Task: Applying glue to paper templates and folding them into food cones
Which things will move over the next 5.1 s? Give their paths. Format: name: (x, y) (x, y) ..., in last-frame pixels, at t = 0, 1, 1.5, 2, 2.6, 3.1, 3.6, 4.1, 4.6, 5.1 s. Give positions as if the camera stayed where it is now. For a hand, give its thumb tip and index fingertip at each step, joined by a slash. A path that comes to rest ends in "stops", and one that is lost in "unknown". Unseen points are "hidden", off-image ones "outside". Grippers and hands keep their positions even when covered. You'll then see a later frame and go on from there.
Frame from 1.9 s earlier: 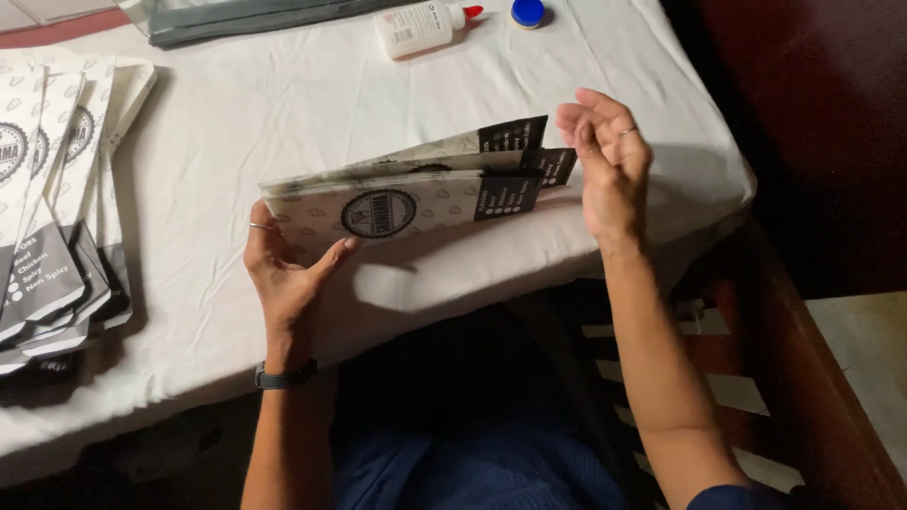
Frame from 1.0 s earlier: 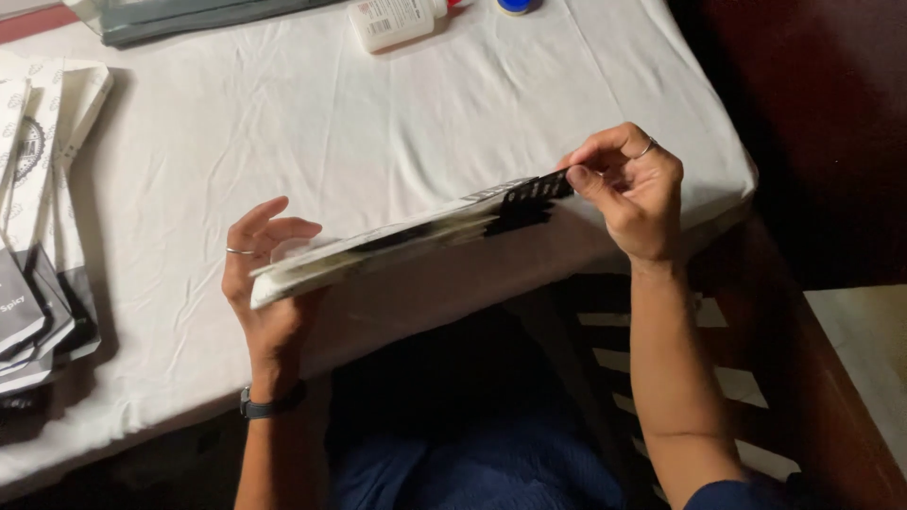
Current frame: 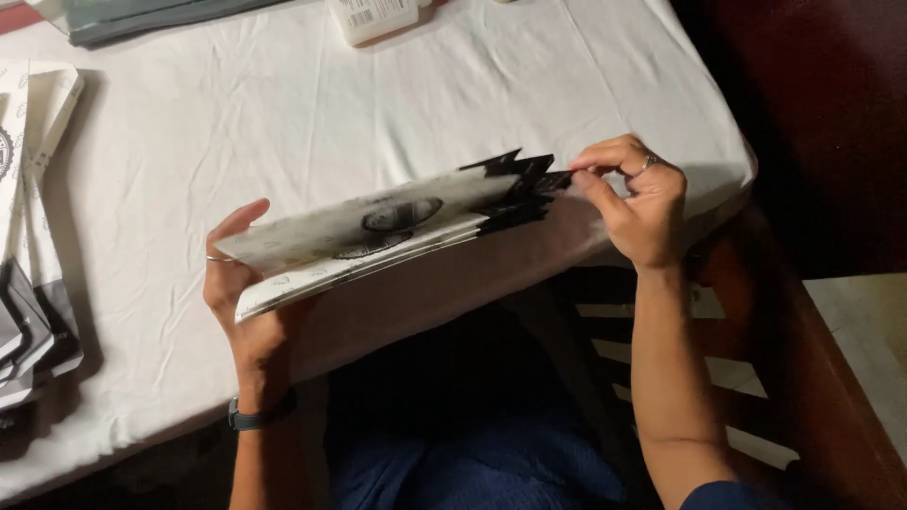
stack of folded paper cones: (393, 234) (382, 236) (380, 239) (379, 234) (378, 230) stops
left hand: (310, 260)/(259, 211) (302, 258)/(257, 207) (309, 264)/(262, 210) (315, 274)/(262, 209) (303, 266)/(255, 218) (310, 267)/(262, 214) (298, 254)/(266, 218) (297, 243)/(271, 229) (296, 247)/(273, 233) (319, 255)/(261, 217)
right hand: (573, 167)/(574, 167) (525, 176)/(526, 161) (498, 183)/(499, 166) (535, 171)/(528, 159) (539, 170)/(529, 169) (541, 166)/(533, 163) (518, 185)/(523, 167) (541, 188)/(537, 190) (520, 190)/(515, 186) (508, 204)/(501, 136)

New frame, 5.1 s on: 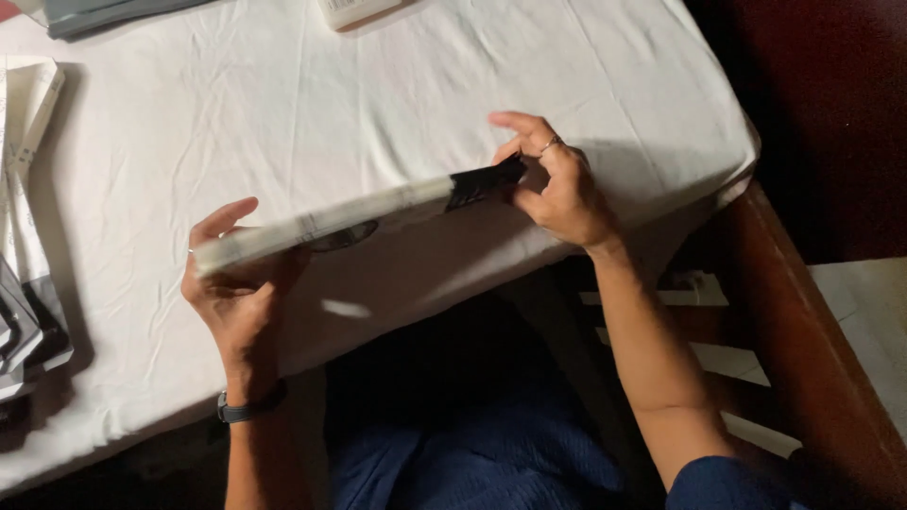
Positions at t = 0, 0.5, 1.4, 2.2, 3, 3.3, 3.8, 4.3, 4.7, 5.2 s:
stack of folded paper cones: (361, 217) (361, 226) (369, 230) (371, 236) (360, 228) (386, 312) outside outside outside (401, 476)
left hand: (306, 246)/(246, 209) (310, 256)/(239, 218) (317, 258)/(247, 216) (276, 246)/(253, 217) (281, 288)/(280, 250) (304, 339)/(263, 376) outside (421, 466)/(427, 466) (326, 441)/(341, 454) (416, 418)/(422, 425)
right hand: (500, 191)/(491, 121) (496, 220)/(520, 117) (520, 221)/(532, 158) (540, 224)/(530, 214) (514, 191)/(516, 161) (557, 235)/(572, 203) (498, 506)/(483, 488) (455, 460)/(427, 449) (478, 372)/(482, 382) (437, 430)/(433, 424)

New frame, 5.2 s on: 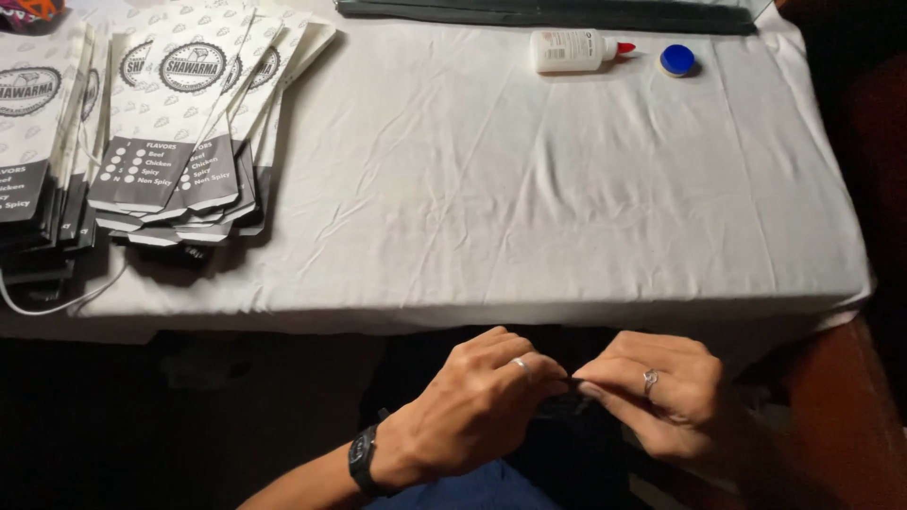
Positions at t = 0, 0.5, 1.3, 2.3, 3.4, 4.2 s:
stack of folded paper cones: (556, 401) (560, 373) (561, 359) outside (69, 136) hidden
shawarma paper template: hidden hidden hidden hidden (498, 158) (565, 171)
shawarma paper template: hidden hidden hidden hidden (457, 143) (485, 166)
left hand: (553, 373)/(559, 380) (527, 365)/(564, 366) (472, 310)/(480, 301) outside (487, 177)/(460, 154) (553, 301)/(557, 279)
right hand: (574, 387)/(572, 381) (578, 371)/(571, 370) (585, 358)/(581, 348) (623, 218)/(624, 197) (506, 260)/(492, 241) (568, 298)/(573, 275)

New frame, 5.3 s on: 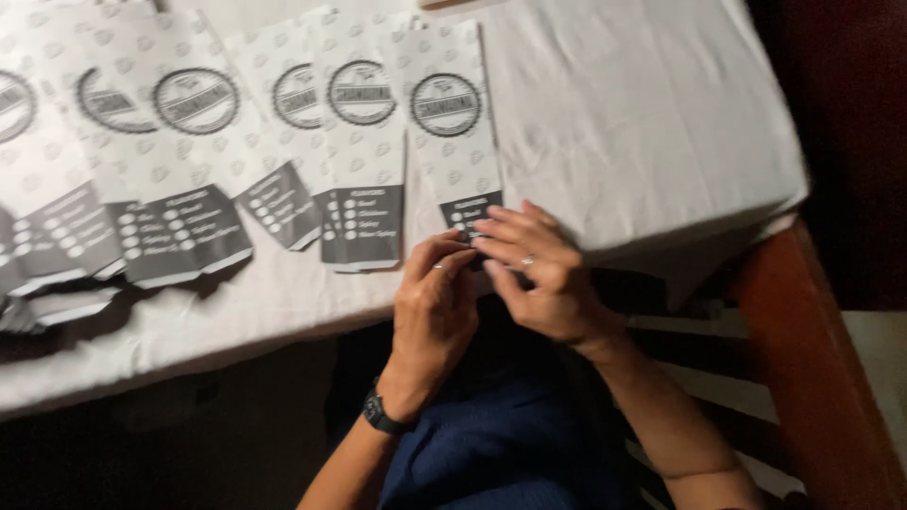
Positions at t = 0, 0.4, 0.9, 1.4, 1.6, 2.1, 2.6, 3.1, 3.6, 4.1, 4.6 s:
shawarma paper template: (453, 139) (600, 108) (722, 84) (725, 92) (725, 92) (725, 92) (725, 92) (725, 92) (725, 92) (738, 90) (742, 84)
shawarma paper template: (363, 137) (378, 126) (497, 114) (498, 127) (498, 130) (498, 132) (500, 129) (502, 131) (508, 132) (660, 100) (682, 96)
shawarma paper template: (303, 130) (303, 130) (365, 158) (361, 160) (367, 154) stops
left hand: (464, 266)/(475, 253) (409, 250)/(410, 209) (517, 245)/(540, 204) (494, 264)/(462, 229) (524, 267)/(521, 245) (526, 252)/(522, 250) (523, 259)/(518, 254) (514, 250)/(505, 250) (512, 263)/(524, 214) (667, 224)/(678, 177) (682, 251)/(707, 181)
right hand: (488, 255)/(476, 241) (640, 215)/(616, 198) (780, 181)/(760, 163) (530, 259)/(530, 236) (536, 260)/(535, 243) (537, 249)/(545, 247) (541, 244)/(545, 244) (540, 242)/(548, 241) (625, 224)/(615, 205) (774, 187)/(770, 167) (780, 188)/(782, 164)

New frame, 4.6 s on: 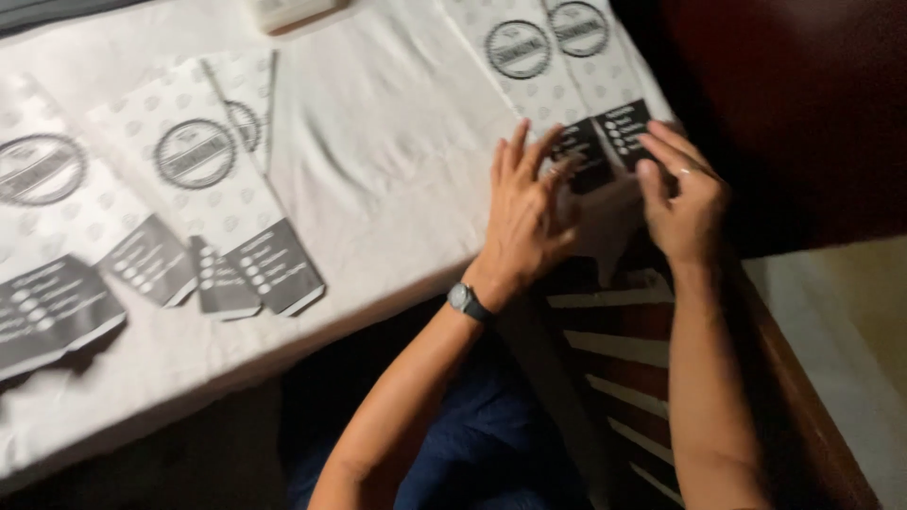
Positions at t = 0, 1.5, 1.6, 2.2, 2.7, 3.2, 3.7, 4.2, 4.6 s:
shawarma paper template: (220, 188) (296, 174) (296, 176) (356, 151) (477, 104) (467, 105) stops
shawarma paper template: (248, 142) (248, 142) (248, 142) (248, 142) (248, 142) (225, 173) (281, 177) (291, 180) (293, 178)
left hand: (572, 233)/(576, 163) (361, 294)/(359, 289) (358, 288)/(355, 285) (400, 276)/(409, 237) (514, 218)/(522, 183) (309, 279)/(261, 252) (375, 305)/(336, 277) (343, 307)/(340, 298) (327, 300)/(335, 291)
right hand: (643, 158)/(641, 135) (366, 287)/(375, 283) (368, 281)/(379, 276) (547, 190)/(539, 172) (577, 181)/(575, 156) (533, 204)/(535, 177) (358, 305)/(343, 272) (349, 302)/(347, 296) (363, 283)/(360, 285)

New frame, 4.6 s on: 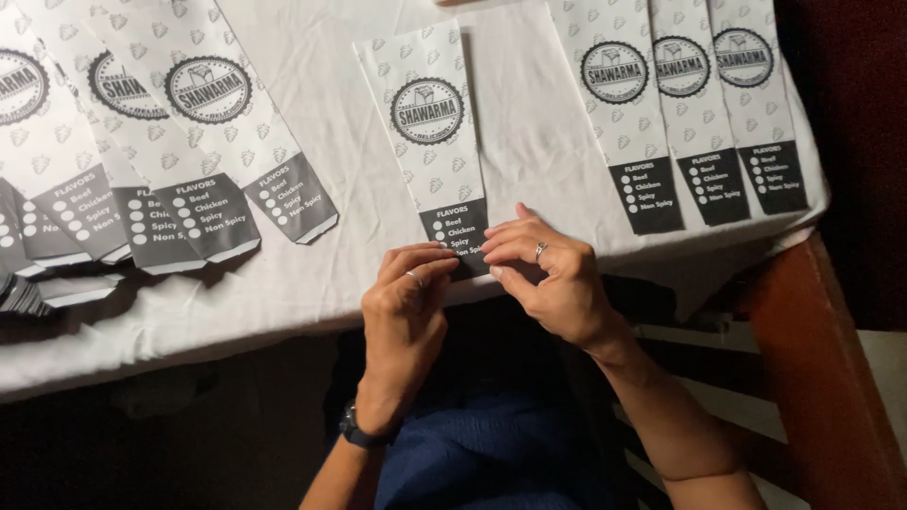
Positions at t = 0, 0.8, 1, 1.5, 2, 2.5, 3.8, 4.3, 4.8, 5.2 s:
shawarma paper template: (438, 147) (570, 123) stops
shawarma paper template: (265, 144) (265, 144) (265, 144) (263, 142) (411, 134) (415, 149) (451, 149) (493, 150) (486, 144) (486, 144)
shawarma paper template: (211, 133) (211, 133) (211, 133) (211, 133) (211, 133) (211, 133) (174, 128) (390, 155) (401, 156) (404, 158)
left hand: (445, 271)/(457, 264) (578, 246)/(592, 213) (579, 247)/(593, 215) (402, 224)/(362, 191) (481, 280)/(459, 239) (451, 280)/(450, 271) (323, 241)/(257, 205) (478, 304)/(444, 256) (426, 293)/(420, 281) (418, 280)/(415, 277)
right hand: (487, 263)/(486, 263) (652, 225)/(651, 203) (655, 224)/(653, 204) (653, 224)/(647, 208) (467, 272)/(458, 246) (458, 277)/(460, 269) (473, 272)/(469, 243) (500, 273)/(501, 243) (434, 292)/(431, 278) (436, 276)/(443, 277)

